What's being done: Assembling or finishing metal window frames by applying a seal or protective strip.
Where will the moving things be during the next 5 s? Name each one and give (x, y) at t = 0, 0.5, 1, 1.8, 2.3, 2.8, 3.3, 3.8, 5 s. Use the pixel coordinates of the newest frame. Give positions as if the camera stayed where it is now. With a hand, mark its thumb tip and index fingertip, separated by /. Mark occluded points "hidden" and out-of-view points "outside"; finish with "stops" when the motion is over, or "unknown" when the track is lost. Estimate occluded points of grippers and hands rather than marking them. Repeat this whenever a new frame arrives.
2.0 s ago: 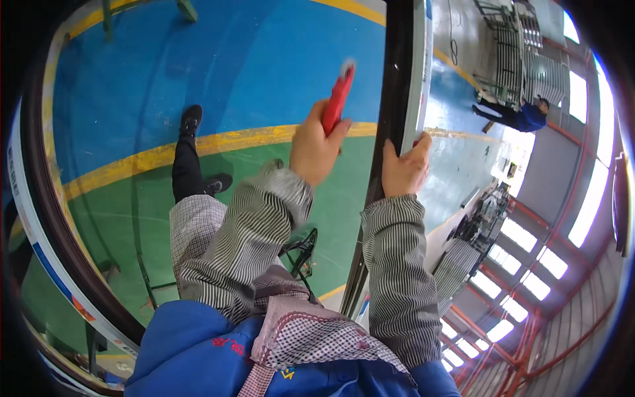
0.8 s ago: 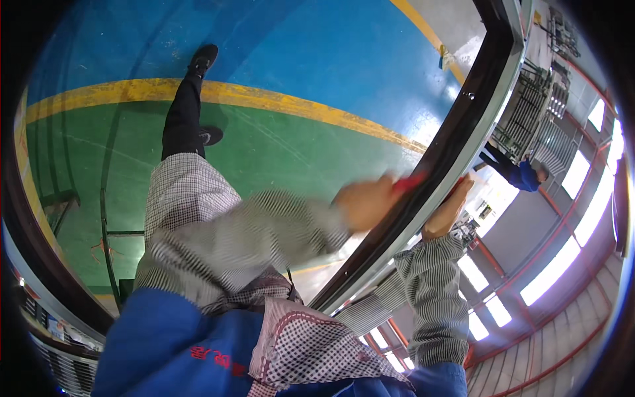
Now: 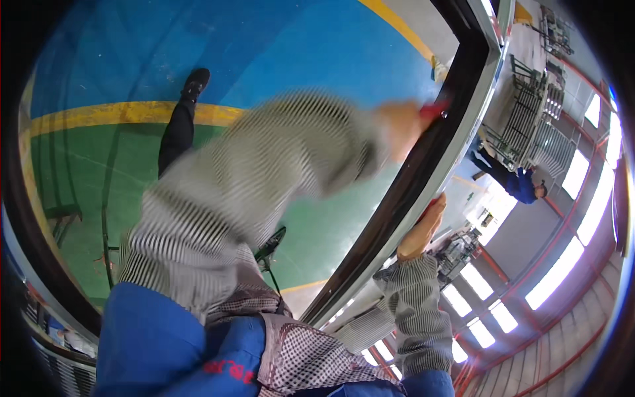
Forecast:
red-handled seal roller tool: (421, 115) (347, 249) (357, 236) (375, 203) (396, 158) (429, 81) (428, 45) (426, 95) (432, 14)
left hand: (421, 119)/(403, 121) (350, 256)/(341, 246) (360, 241)/(350, 231) (386, 194)/(371, 186) (399, 167)/(381, 158) (433, 91)/(410, 86) (434, 69)/(409, 70) (442, 88)/(442, 64) outside
right hand: (444, 199)/(425, 179) (446, 193)/(417, 176) (446, 191)/(416, 179) (442, 192)/(414, 183) (436, 188)/(416, 186) (433, 190)/(416, 175) (420, 195)/(412, 183) (385, 72)/(400, 64) (444, 9)/outside

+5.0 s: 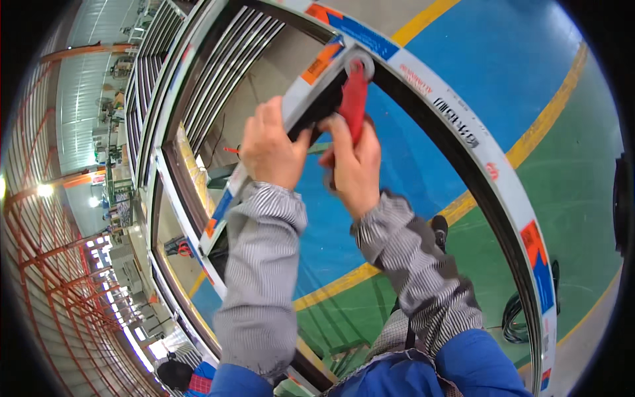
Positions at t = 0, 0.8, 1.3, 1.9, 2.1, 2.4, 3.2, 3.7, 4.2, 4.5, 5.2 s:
red-handled seal roller tool: (350, 121) (325, 152) (283, 203) (299, 181) (260, 244) (294, 198) (258, 257) (255, 256) (391, 114) (410, 204) (274, 204)
left hand: (303, 128)/(276, 99) (274, 148)/(253, 133) (268, 162)/(248, 137) (236, 213)/(218, 197) (241, 210)/(224, 196) (239, 208)/(223, 199) (233, 220)/(216, 205) (227, 227)/(214, 206) (236, 225)/(221, 203) (233, 226)/(218, 206) (276, 211)/(286, 202)
right hand: (337, 121)/(336, 121) (325, 135)/(324, 137) (283, 191)/(285, 194) (296, 167)/(293, 181) (259, 222)/(261, 225) (285, 187)/(285, 200) (251, 248)/(257, 254) (242, 245)/(251, 253) (375, 80)/(377, 109) (392, 171)/(403, 197) (211, 177)/(215, 169)

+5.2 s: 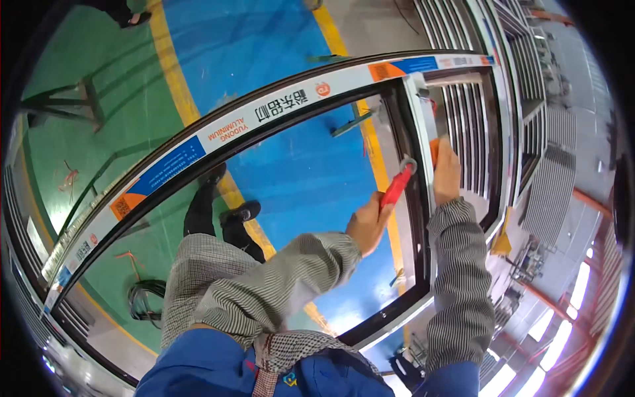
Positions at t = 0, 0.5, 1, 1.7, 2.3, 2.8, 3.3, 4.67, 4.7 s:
red-handled seal roller tool: (390, 197) (372, 135) (374, 118) (332, 161) (331, 208) (358, 189) (370, 134) (138, 266) (147, 269)
left hand: (388, 204)/(384, 204) (384, 147)/(373, 149) (390, 132)/(379, 140) (346, 173)/(338, 178) (331, 212)/(324, 214) (343, 193)/(339, 194) (364, 117)/(356, 123) (68, 185)/(79, 165) (67, 189)/(78, 170)
right hand: (445, 146)/(442, 137) (448, 139)/(437, 147) (454, 136)/(443, 157) (406, 103)/(427, 94) (409, 106)/(427, 96) (419, 128)/(431, 112) (442, 162)/(443, 155) (142, 287)/(126, 258) (148, 286)/(134, 259)

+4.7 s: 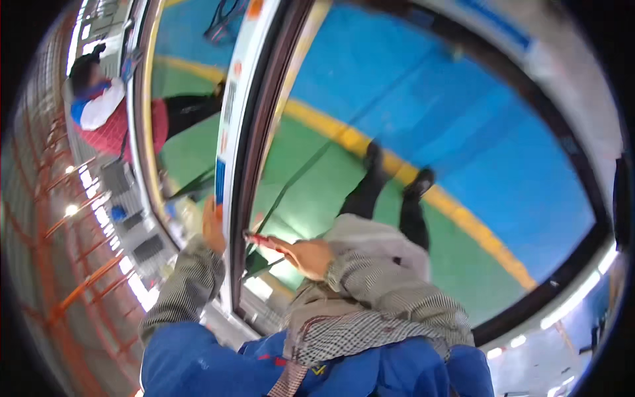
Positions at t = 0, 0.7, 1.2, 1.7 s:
red-handled seal roller tool: (278, 246) hidden outside outside
left hand: (209, 209)/(219, 196) (242, 202)/(235, 184) (263, 218)/(237, 203) (379, 310)/(377, 293)
right hand: (287, 262)/(274, 242) (526, 18)/(514, 16) outside/(470, 2) (543, 123)/(534, 117)

